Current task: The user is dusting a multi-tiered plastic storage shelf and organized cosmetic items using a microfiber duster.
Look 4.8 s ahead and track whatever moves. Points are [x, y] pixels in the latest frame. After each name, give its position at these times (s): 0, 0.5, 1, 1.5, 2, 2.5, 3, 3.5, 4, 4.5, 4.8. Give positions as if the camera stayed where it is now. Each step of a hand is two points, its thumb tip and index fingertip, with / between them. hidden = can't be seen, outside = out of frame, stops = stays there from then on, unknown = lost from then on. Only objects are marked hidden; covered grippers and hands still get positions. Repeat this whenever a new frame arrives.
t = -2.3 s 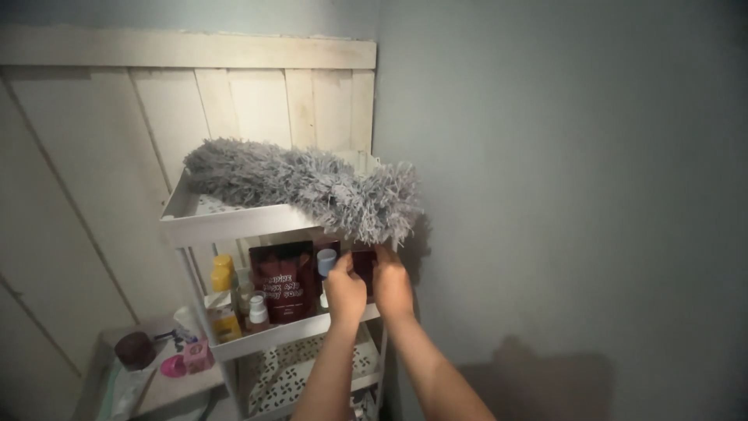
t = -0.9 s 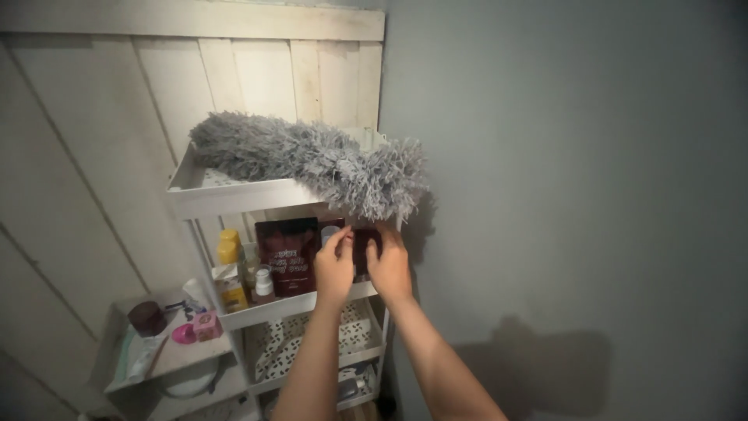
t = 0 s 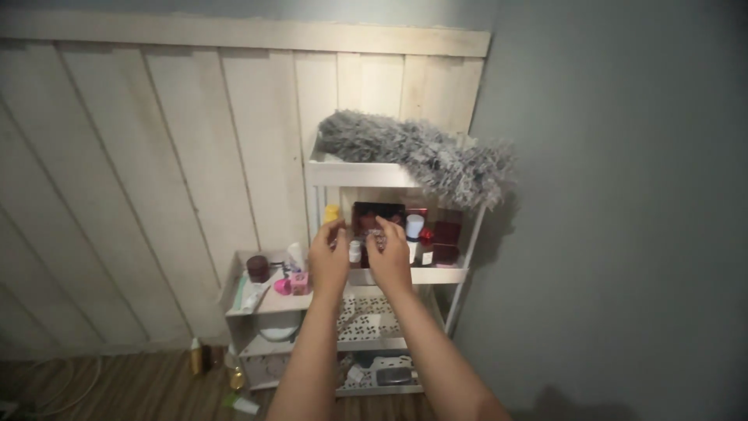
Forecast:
gray fluffy microfiber duster: [418, 151] [418, 151] [418, 151] [418, 151] [418, 151] [414, 160] [445, 154] [445, 149] [439, 121] [380, 33] [390, 48]
left hand: [342, 230]/[341, 220] [346, 197]/[347, 189] [371, 168]/[371, 157] [373, 153]/[374, 144] [360, 140]/[364, 131] [351, 126]/[355, 119] [347, 116]/[351, 110] [346, 113]/[349, 109] [386, 147]/[392, 131] [390, 106]/[387, 101] [346, 123]/[350, 100]
right hand: [370, 237]/[377, 218] [370, 209]/[377, 189] [391, 166]/[397, 146] [395, 148]/[396, 129] [391, 135]/[390, 119] [405, 161]/[387, 147] [409, 149]/[409, 150] [410, 147]/[407, 146] [414, 120]/[405, 120] [384, 67]/[405, 43] [390, 81]/[393, 66]

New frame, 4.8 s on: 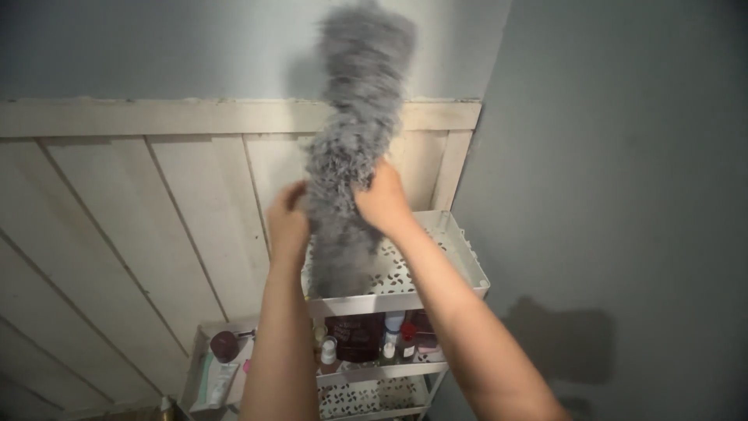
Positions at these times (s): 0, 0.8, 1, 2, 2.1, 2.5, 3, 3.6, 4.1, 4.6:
gray fluffy microfiber duster: [352, 150] [401, 148] [440, 140] [388, 148] [396, 138] [417, 129] [443, 128] [418, 139] [436, 144] [394, 150]
left hand: [305, 216]/[309, 184] [305, 203]/[313, 197] [310, 209]/[316, 205] [305, 209]/[308, 205] [307, 208]/[309, 203] [304, 206]/[308, 205] [325, 207]/[329, 208] [347, 207]/[345, 206] [351, 201]/[343, 197] [325, 196]/[320, 194]
right hand: [355, 179]/[358, 156] [413, 182]/[416, 173] [424, 176]/[435, 158] [378, 165]/[376, 155] [386, 165]/[385, 156] [402, 164]/[402, 153] [429, 152]/[425, 136] [419, 173]/[423, 173] [422, 157]/[426, 142] [378, 176]/[378, 174]

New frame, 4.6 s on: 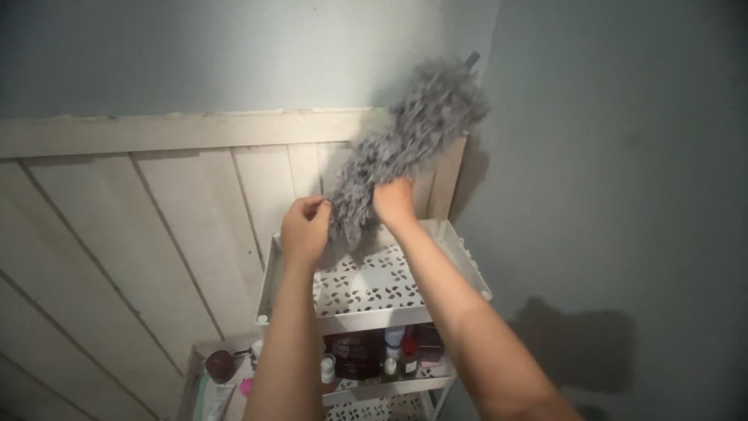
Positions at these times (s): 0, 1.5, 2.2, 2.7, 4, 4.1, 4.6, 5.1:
gray fluffy microfiber duster: [395, 152] [435, 146] [394, 155] [399, 147] [411, 194] [422, 192] [414, 211] [390, 173]
left hand: [326, 202]/[320, 200] [318, 216]/[318, 213] [321, 224]/[321, 221] [315, 226]/[313, 225] [321, 257]/[318, 249] [320, 261]/[316, 253] [298, 289]/[298, 277] [255, 301]/[256, 287]
right hand: [380, 179]/[379, 177] [437, 185]/[443, 178] [390, 179]/[400, 154] [394, 212]/[396, 183] [387, 231]/[386, 214] [393, 231]/[393, 219] [378, 244]/[381, 224] [365, 216]/[370, 197]

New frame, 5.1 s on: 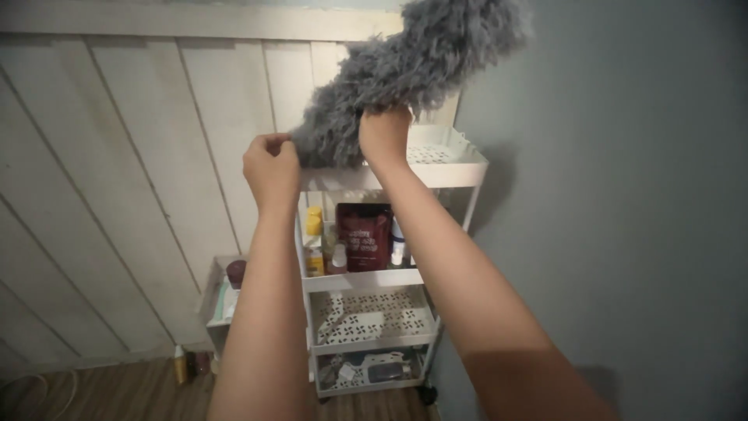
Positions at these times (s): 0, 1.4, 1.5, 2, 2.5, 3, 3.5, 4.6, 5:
gray fluffy microfiber duster: [395, 72] [360, 217] [361, 215] [375, 227] [386, 245] [382, 277] [379, 298] [379, 324] [378, 327]
left hand: [285, 143]/[286, 138] [344, 199]/[330, 184] [346, 204]/[335, 187] [358, 222]/[358, 221] [360, 247]/[353, 232] [364, 279]/[354, 266] [360, 300]/[352, 286] [372, 320]/[367, 309] [367, 320]/[359, 310]
right hand: [373, 113]/[377, 98] [377, 204]/[361, 193] [368, 209]/[367, 190] [369, 254]/[386, 215] [381, 273]/[408, 238] [383, 305]/[404, 273] [383, 328]/[401, 294] [387, 338]/[395, 307] [388, 339]/[392, 323]

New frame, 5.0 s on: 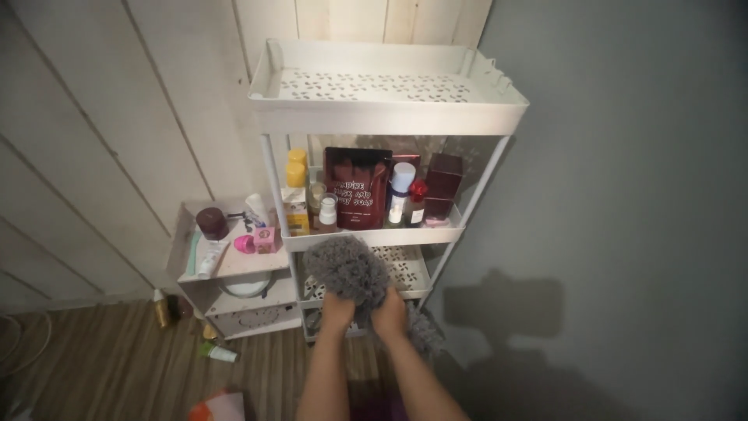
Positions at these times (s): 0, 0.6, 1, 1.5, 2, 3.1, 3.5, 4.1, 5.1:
gray fluffy microfiber duster: [367, 292] [375, 305] [378, 299] [380, 322] [365, 322] [360, 327] [362, 327] [360, 310] [377, 308]
left hand: [356, 286]/[347, 273] [368, 302]/[356, 282] [364, 289]/[354, 290] [355, 271]/[346, 272] [348, 281]/[343, 274] [335, 287]/[327, 278] [338, 288]/[330, 278] [328, 284]/[321, 276] [327, 286]/[319, 278]
right hand: [379, 305]/[383, 288] [382, 313]/[387, 286] [378, 305]/[377, 281] [378, 309]/[390, 276] [363, 312]/[382, 283] [366, 328]/[363, 306] [366, 329]/[364, 307] [358, 307]/[362, 294] [380, 302]/[386, 296]

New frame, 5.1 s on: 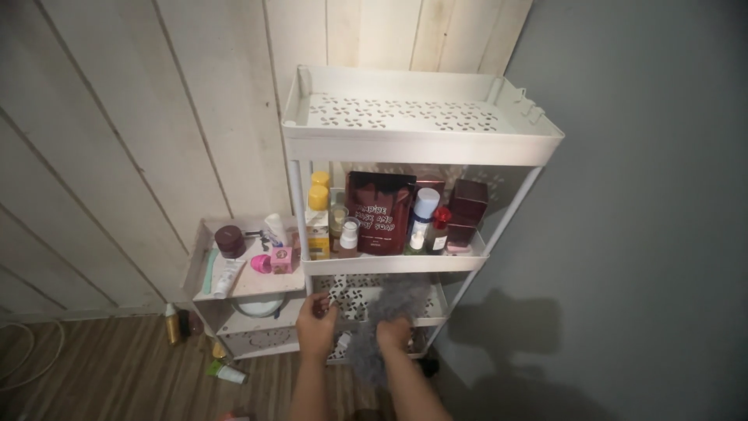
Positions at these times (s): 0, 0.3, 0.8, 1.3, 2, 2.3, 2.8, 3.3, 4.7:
gray fluffy microfiber duster: [383, 327] [354, 341] [389, 331] [398, 326] [393, 328] [397, 327] [392, 327] [393, 329] [399, 320]
left hand: [335, 304]/[328, 295] [338, 305]/[331, 297] [344, 306]/[336, 297] [346, 304]/[338, 296] [360, 306]/[352, 296] stops
right hand: [387, 322]/[393, 316] [357, 334]/[355, 314] [393, 327]/[400, 315] [402, 323]/[409, 316] [400, 318]/[405, 314] [402, 320]/[409, 316] [398, 315]/[402, 314] [407, 312]/[413, 312] [411, 306]/[409, 313]

